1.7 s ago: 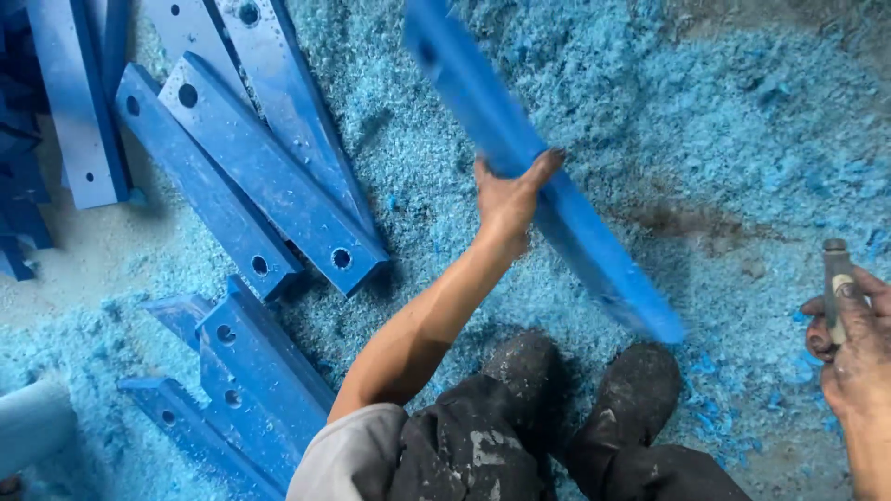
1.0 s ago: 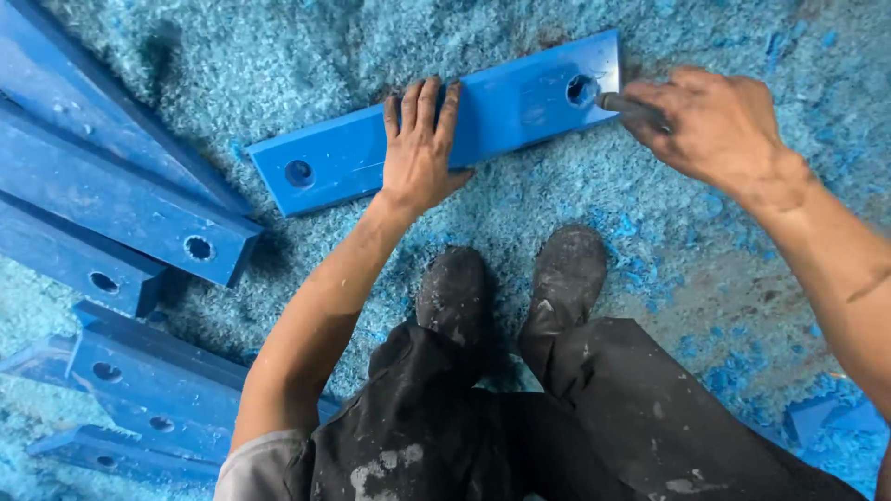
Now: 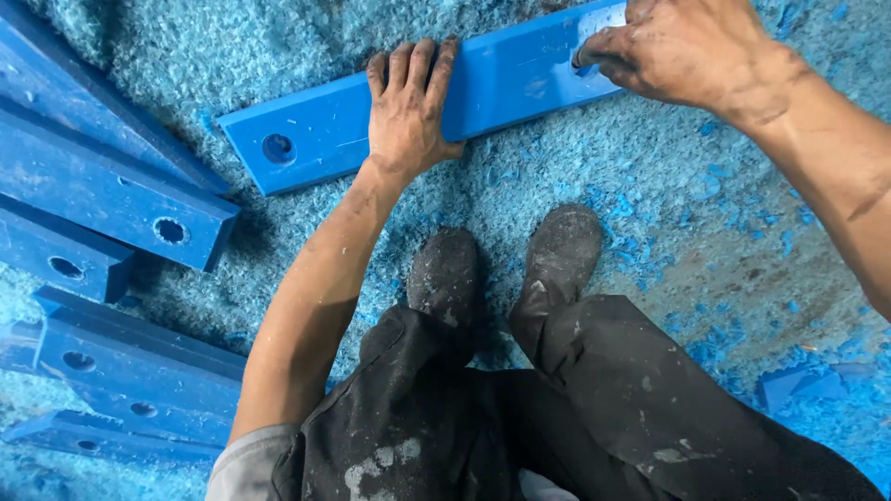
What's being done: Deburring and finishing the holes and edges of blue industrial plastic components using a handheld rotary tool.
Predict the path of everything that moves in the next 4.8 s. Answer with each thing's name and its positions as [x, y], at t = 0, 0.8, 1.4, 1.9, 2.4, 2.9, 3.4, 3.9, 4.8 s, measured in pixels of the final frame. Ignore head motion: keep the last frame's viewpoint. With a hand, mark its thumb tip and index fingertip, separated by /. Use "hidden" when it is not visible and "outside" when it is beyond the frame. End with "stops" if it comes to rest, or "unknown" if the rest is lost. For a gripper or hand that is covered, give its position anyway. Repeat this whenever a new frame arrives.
grey handheld deburring tool: [601, 56] [612, 113] [620, 39] [572, 110] [590, 112] [611, 113] [582, 114] [602, 39] [579, 61]
blue plastic plank with two holes: [429, 95] [425, 100] [413, 105] [411, 106] [408, 109] [404, 111] [402, 105] [402, 109] [414, 103]
right hand: [611, 70]/[590, 43] [617, 123]/[601, 97] [632, 49]/[610, 42] [575, 108]/[563, 99] unknown

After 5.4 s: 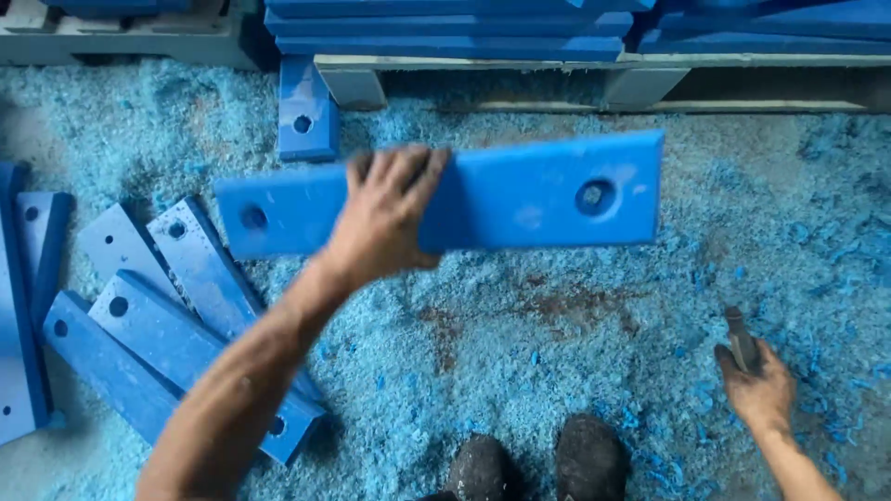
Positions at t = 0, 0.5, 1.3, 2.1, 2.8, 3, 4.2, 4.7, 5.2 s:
grey handheld deburring tool: [742, 342] [702, 356] [648, 353] [656, 358] [688, 357] [697, 349] hidden [555, 295] [581, 303]
blue plastic plank with two holes: [306, 109] [306, 109] [299, 173] [358, 274] [492, 317] [502, 311] [477, 321] [467, 323] [471, 324]
right hand: [717, 352]/[737, 349] [682, 366]/[697, 362] [635, 369]/[646, 352] [644, 378]/[658, 354] [669, 373]/[676, 358] [670, 365]/[679, 349] unknown

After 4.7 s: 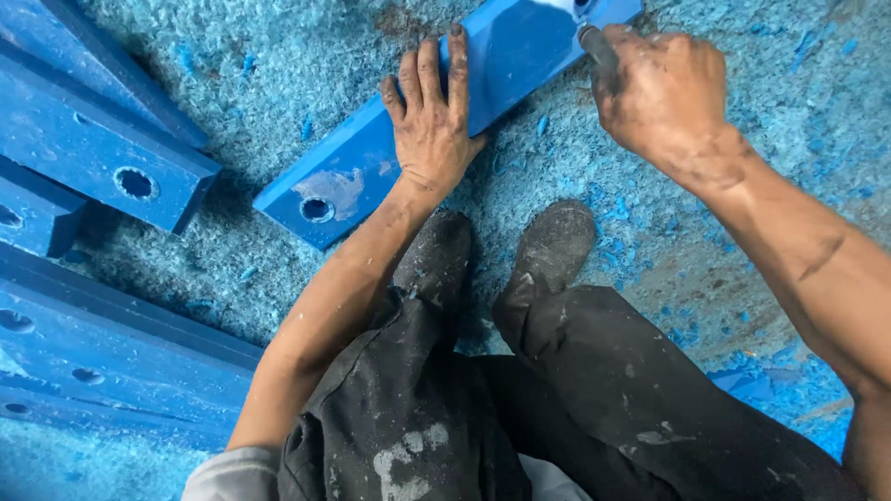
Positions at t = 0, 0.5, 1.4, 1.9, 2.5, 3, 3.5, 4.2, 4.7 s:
grey handheld deburring tool: [601, 53] [640, 68] [708, 96] [626, 97] [635, 65] [591, 103] [634, 92] [741, 116] [697, 92]
blue plastic plank with two holes: [448, 104] [454, 106] [398, 122] [405, 80] [403, 74] [400, 72] [400, 68] [386, 53] hidden
left hand: [482, 139]/[452, 37] [485, 140]/[458, 42] [388, 135]/[350, 140] [440, 131]/[449, 18] [449, 127]/[461, 15] [450, 122]/[466, 15] [447, 122]/[456, 7] [387, 129]/outside unknown

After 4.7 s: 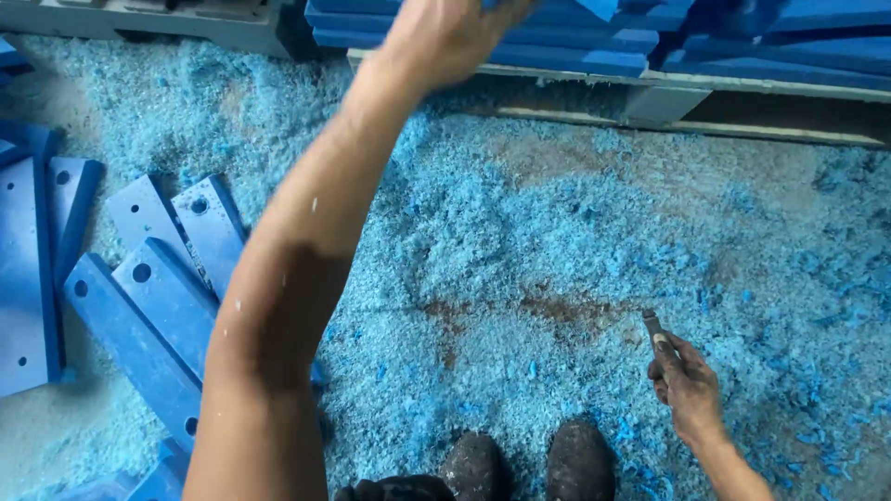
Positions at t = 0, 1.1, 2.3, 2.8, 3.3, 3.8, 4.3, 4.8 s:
grey handheld deburring tool: [663, 345] [644, 329] [591, 292] [588, 323] [632, 324] [679, 324] [672, 334] [634, 354]
blue plastic plank with two holes: [178, 313] [283, 299] [477, 304] [469, 303] [461, 309] [466, 278] [417, 311] [457, 298]
right hand: [666, 349]/[662, 339] [646, 339]/[645, 324] [593, 300]/[588, 284] [597, 326]/[586, 314] unknown

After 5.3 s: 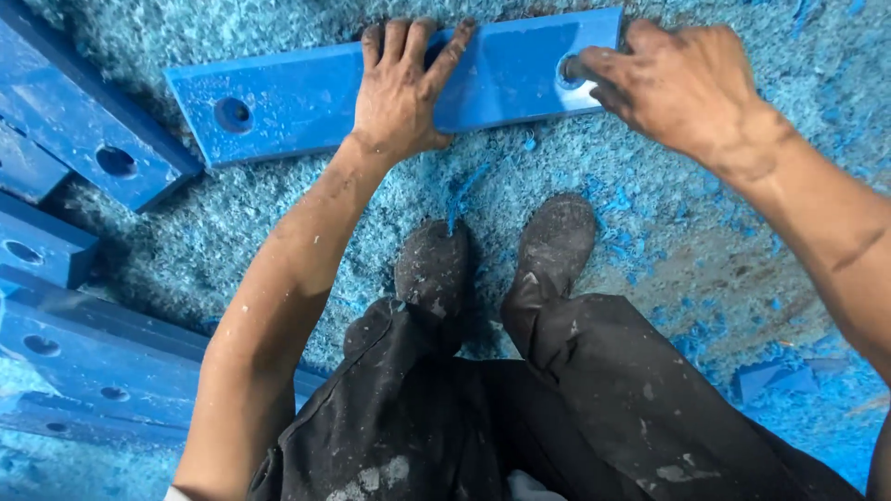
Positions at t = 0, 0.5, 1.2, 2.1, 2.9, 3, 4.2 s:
grey handheld deburring tool: [592, 72] [602, 112] [602, 139] [764, 87] [667, 118] [670, 122] [694, 101]
blue plastic plank with two holes: [77, 109] [77, 109] [77, 109] [77, 109] outside outside [465, 71]
right hand: [602, 90]/[584, 57] [616, 134]/[603, 97] [628, 112]/[615, 115] [767, 98]/[765, 74] [682, 118]/[675, 102] [685, 119]/[678, 102] [703, 125]/[713, 102]

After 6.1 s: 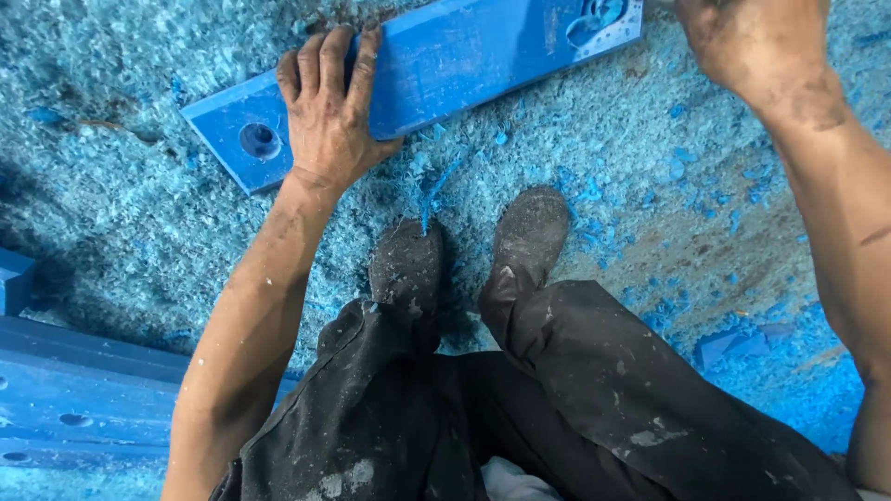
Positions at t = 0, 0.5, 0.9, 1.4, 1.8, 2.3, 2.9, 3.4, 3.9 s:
grey handheld deburring tool: hidden hidden [633, 53] [710, 56] [684, 59] [642, 102] [574, 6] [577, 44] hidden
blue plastic plank with two holes: [418, 72] [428, 72] [429, 71] [348, 56] [245, 110] [352, 64] [347, 26] [341, 32] [333, 17]
left hand: [398, 145]/[374, 37] [396, 142]/[378, 27] [400, 146]/[380, 18] [377, 126]/outside [281, 94]/[176, 95] [397, 129]/[437, 25] [400, 91]/outside [407, 90]/outside [405, 81]/outside

